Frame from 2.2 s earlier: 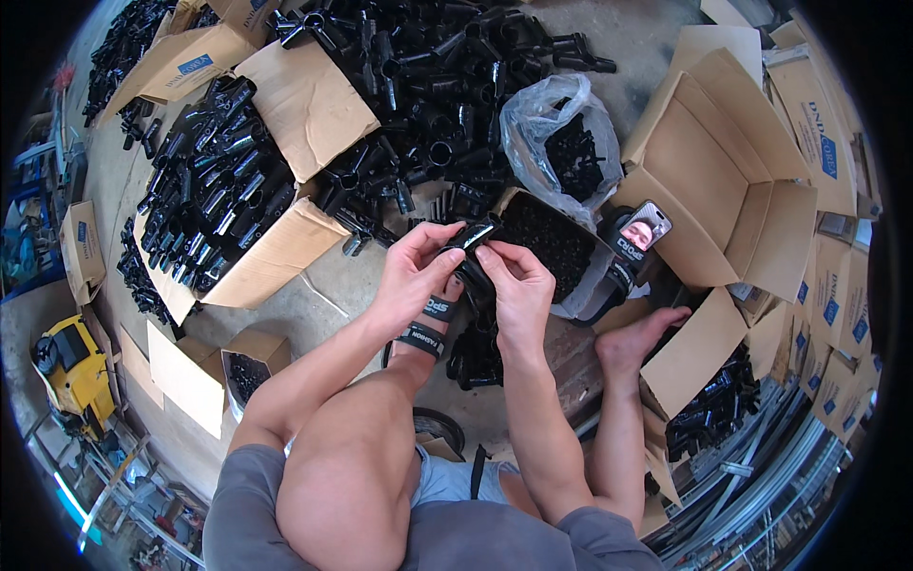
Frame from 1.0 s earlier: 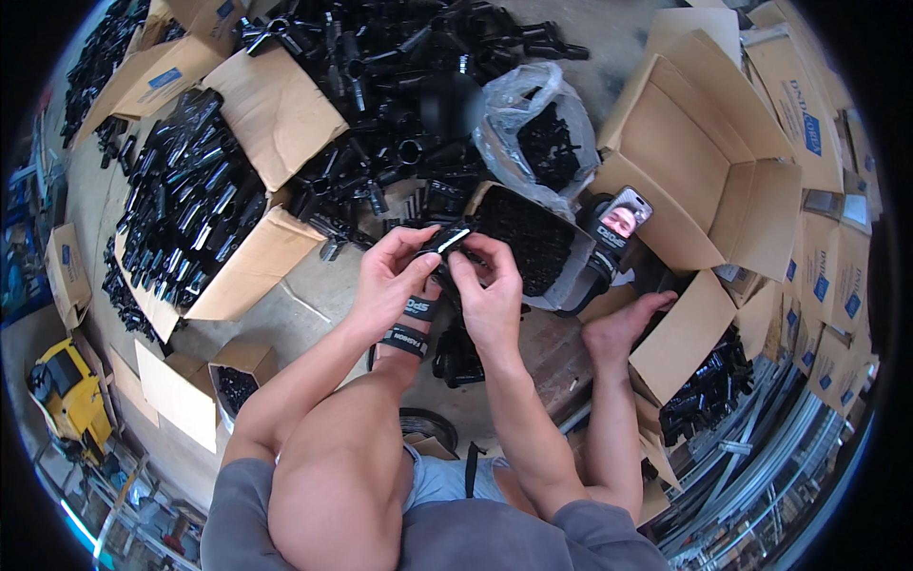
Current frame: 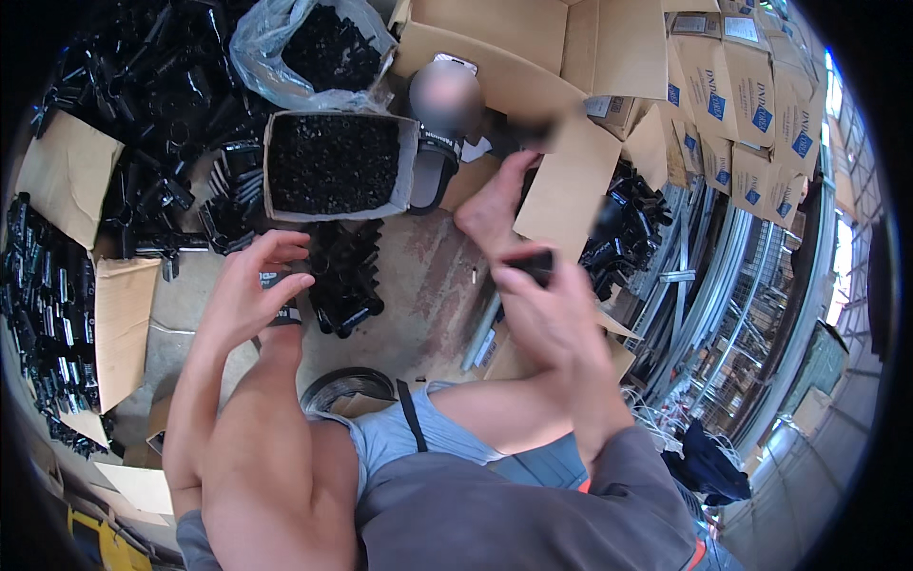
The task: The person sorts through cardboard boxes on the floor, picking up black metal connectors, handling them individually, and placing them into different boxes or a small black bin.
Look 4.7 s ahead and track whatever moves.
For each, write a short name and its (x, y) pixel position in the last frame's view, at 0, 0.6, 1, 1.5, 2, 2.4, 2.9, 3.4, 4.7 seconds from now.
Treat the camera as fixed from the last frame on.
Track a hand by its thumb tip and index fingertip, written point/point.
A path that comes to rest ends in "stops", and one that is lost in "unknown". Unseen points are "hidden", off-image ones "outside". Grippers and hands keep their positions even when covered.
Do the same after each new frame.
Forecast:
black metal connector half: hidden hidden hidden hidden (225, 238) (274, 238) (280, 244) (287, 236) (274, 223)
black metal connector half: hidden hidden (373, 306) (370, 294) (336, 281) (296, 236) (292, 235) (292, 229) (286, 225)
left hand: (309, 281)/(306, 240) (326, 300)/(325, 288) (254, 226)/(247, 200) (233, 229)/(231, 223) (207, 238)/(213, 227) (235, 260)/(244, 248) (240, 262)/(253, 255) (239, 270)/(259, 261) (260, 239)/(256, 193)
right hand: (502, 271)/(511, 262) (615, 328)/(621, 323) (384, 290)/(396, 274) (373, 293)/(380, 269) (333, 279)/(333, 263) (303, 236)/(290, 231) (301, 223)/(290, 223) (311, 219)/(285, 219) (295, 238)/(303, 203)

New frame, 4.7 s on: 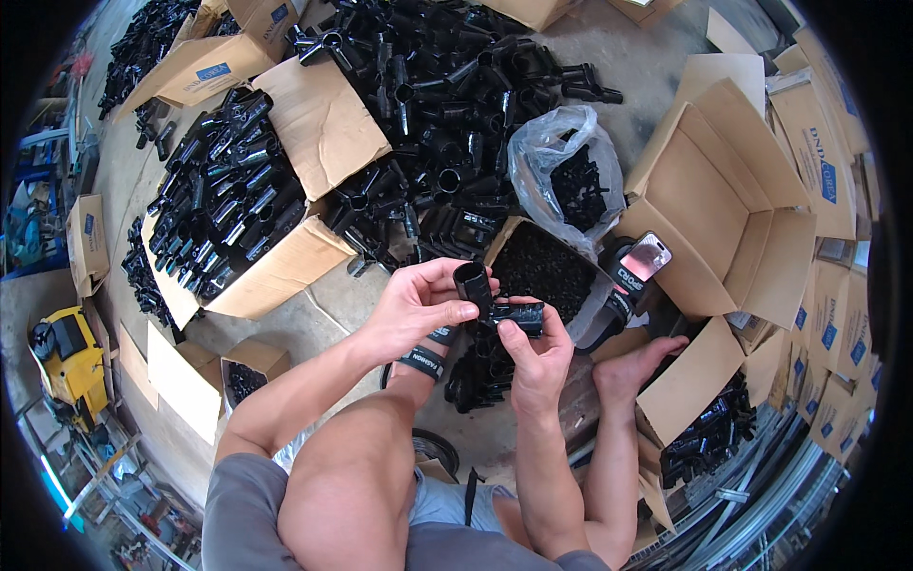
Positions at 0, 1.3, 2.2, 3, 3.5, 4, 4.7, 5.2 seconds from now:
black metal connector half: (489, 303) (450, 293) (458, 257) (467, 263) (474, 269) (483, 279) (486, 299) (459, 286)
black metal connector half: (498, 310) (451, 300) (463, 262) (472, 266) (479, 274) (488, 284) (487, 305) (461, 291)
small black bolt: hidden hidden (493, 272) (478, 289) hidden hidden hidden hidden
left hand: (476, 309)/(485, 271) (441, 285)/(445, 263) (432, 244)/(450, 243) (442, 249)/(452, 237) (460, 270)/(457, 235) (471, 290)/(468, 244) (473, 284)/(485, 279) (442, 268)/(451, 271)
right hand: (500, 323)/(515, 300) (557, 202)/(562, 202) (505, 276)/(511, 268) (491, 283)/(500, 276) (501, 294)/(500, 284) (502, 297)/(502, 287) (501, 298)/(492, 288) (545, 271)/(550, 265)

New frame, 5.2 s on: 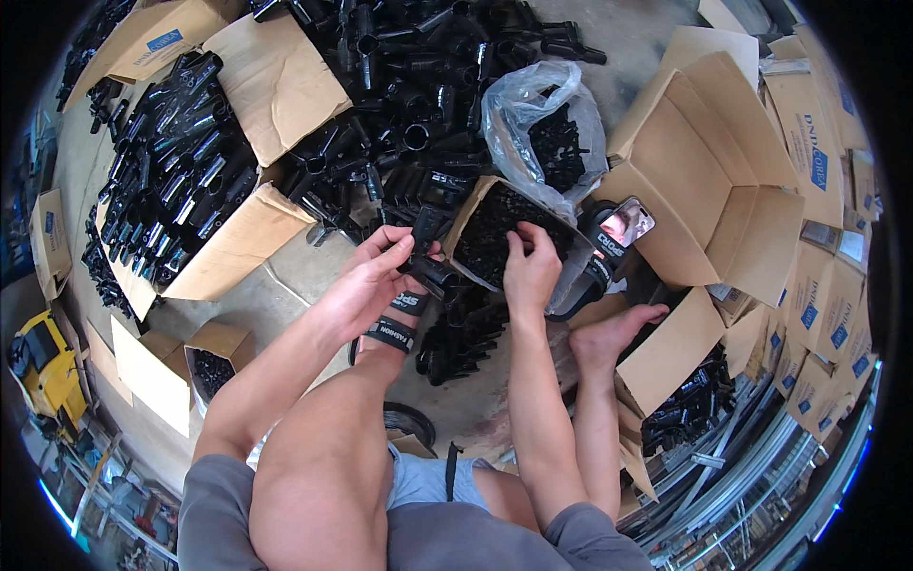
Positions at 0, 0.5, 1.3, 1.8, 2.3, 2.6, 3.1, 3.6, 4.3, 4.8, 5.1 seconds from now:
black metal connector half: (425, 253) (424, 255) (427, 238) (433, 238) (434, 238) (430, 242) (439, 238) (436, 266) (444, 274) (428, 253) (435, 234)
black metal connector half: (428, 258) (427, 261) (430, 243) (436, 242) (437, 244) (431, 247) (441, 244) (438, 271) (447, 279) (432, 259) (439, 238)
left hand: (406, 234)/(416, 237) (409, 236)/(414, 231) (419, 245)/(414, 230) (425, 250)/(419, 230) (421, 256)/(418, 235) (413, 256)/(413, 234) (422, 251)/(418, 226) (430, 270)/(435, 250) (436, 273)/(443, 255) (415, 241)/(424, 225) (401, 219)/(419, 226)
right hand: (517, 234)/(523, 227) (515, 249)/(513, 238) (436, 252)/(442, 245) (444, 249)/(449, 246) (449, 255)/(454, 256) (437, 260)/(450, 249) (443, 259)/(455, 244) (450, 291)/(455, 267) (528, 215)/(520, 210) (547, 135)/(551, 134) (489, 258)/(496, 250)

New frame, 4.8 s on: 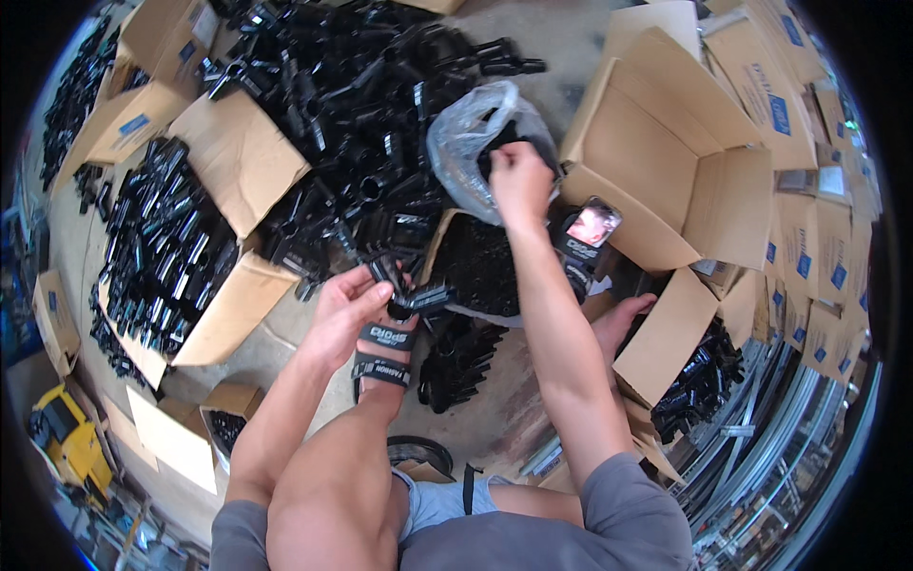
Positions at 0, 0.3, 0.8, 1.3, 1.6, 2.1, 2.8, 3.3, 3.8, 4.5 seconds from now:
black metal connector half: (405, 293) (409, 274) (415, 280) (444, 291) (432, 286) (407, 293) (411, 307) (409, 306) (406, 304) (405, 297)
black metal connector half: (409, 297) (413, 276) (421, 284) (445, 295) (435, 290) (411, 298) (414, 312) (412, 312) (409, 309) (408, 302)
left hand: (389, 283)/(398, 267) (376, 265)/(393, 269) (394, 277)/(399, 264) (412, 313)/(407, 265) (414, 294)/(427, 284) (392, 291)/(396, 285) (402, 304)/(395, 290) (399, 303)/(391, 288) stops
right hand: (503, 158)/(507, 155) (459, 289)/(465, 279) (444, 294)/(445, 288) (462, 289)/(442, 281) (443, 291)/(440, 284) (473, 271)/(483, 267) (452, 269)/(459, 267) (451, 286)/(459, 280) (456, 295)/(455, 284) (429, 299)/(433, 289)

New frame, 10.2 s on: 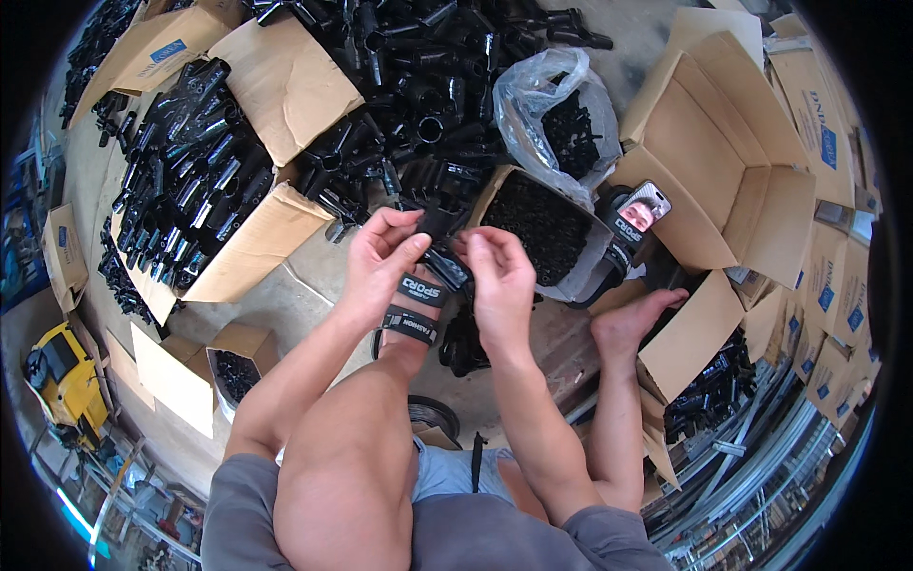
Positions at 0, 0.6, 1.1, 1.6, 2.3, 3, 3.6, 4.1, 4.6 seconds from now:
black metal connector half: (439, 247) (405, 240) (439, 239) (439, 231) (450, 226) (466, 224) (468, 223) (466, 225) (460, 230)
black metal connector half: (442, 251) (408, 244) (441, 243) (442, 235) (453, 230) (469, 228) (471, 227) (469, 229) (463, 235)
left hand: (422, 239)/(416, 218) (382, 231)/(389, 221) (421, 233)/(417, 219) (427, 235)/(423, 216) (440, 232)/(434, 214) (454, 230)/(451, 214) (454, 231)/(451, 216) (454, 233)/(450, 219) (449, 237)/(445, 218)
right hand: (480, 239)/(476, 233) (507, 243)/(514, 238) (466, 240)/(470, 228) (454, 235)/(458, 230) (462, 237)/(467, 232) (477, 237)/(486, 230) (479, 241)/(487, 233) stops

